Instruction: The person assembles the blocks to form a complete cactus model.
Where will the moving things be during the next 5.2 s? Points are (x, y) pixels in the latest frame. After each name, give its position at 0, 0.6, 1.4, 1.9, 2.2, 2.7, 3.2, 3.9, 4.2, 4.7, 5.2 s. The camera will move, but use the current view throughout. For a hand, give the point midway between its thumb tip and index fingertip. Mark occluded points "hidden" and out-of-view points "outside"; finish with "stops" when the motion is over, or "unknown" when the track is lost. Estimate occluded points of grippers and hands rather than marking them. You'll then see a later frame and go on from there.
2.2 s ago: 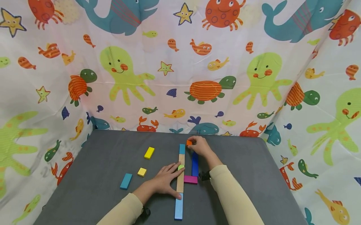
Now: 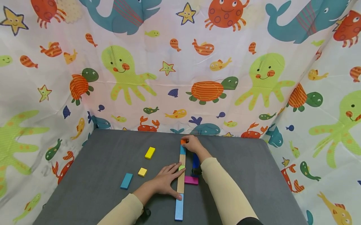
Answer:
bright yellow rectangular block: (150, 153) (150, 153) (150, 153) (150, 153) (150, 153) (150, 153) (150, 153) (150, 153) (151, 152) (151, 152) (159, 154)
right hand: (183, 141) (186, 138) (191, 151) (195, 165) (194, 170) stops

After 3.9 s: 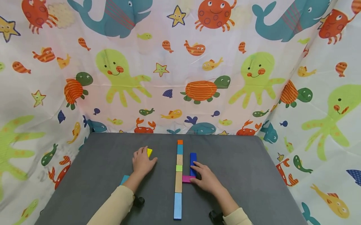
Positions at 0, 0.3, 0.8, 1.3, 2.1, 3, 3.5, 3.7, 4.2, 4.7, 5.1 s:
bright yellow rectangular block: (149, 153) (148, 153) (148, 153) (156, 155) (167, 164) (171, 165) stops
left hand: (154, 151) (150, 151) (150, 153) (157, 155) (169, 164) (173, 164) (174, 164) (173, 164) (167, 160) (156, 162) (146, 164)

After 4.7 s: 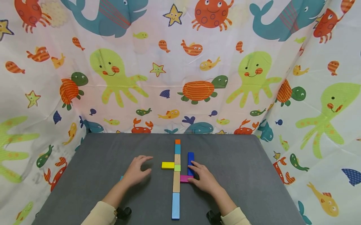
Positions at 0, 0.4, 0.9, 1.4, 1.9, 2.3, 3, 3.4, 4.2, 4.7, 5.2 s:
teal rectangular block: (121, 178) (121, 178) (121, 178) (122, 184) (124, 183) (125, 177) (131, 167) (135, 161) (145, 155) (151, 154) (156, 154)
left hand: (154, 162) (144, 165) (136, 175) (127, 184) (127, 183) (129, 176) (135, 166) (138, 161) (148, 154) (153, 154) (158, 153)

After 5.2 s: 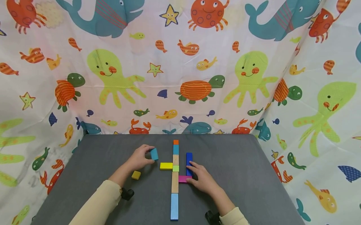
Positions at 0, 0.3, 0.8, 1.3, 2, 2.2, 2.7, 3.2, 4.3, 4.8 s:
teal rectangular block: (154, 154) (158, 154) (161, 154) (162, 156) stops
small pale yellow square block: (136, 175) (136, 175) (136, 175) (136, 175) (136, 175) (136, 175) (136, 175) (136, 174) (141, 164) (144, 157)
left hand: (156, 153) (160, 153) (163, 154) (164, 155) (164, 156) (163, 156) (152, 157) (143, 170) (146, 164) (148, 157)

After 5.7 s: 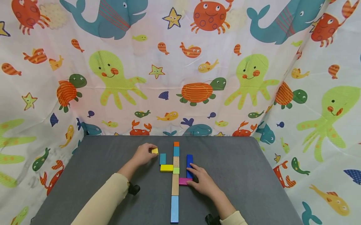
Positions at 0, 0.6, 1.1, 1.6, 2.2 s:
small pale yellow square block: (155, 151) (162, 149) stops
left hand: (159, 151) (166, 148) stops

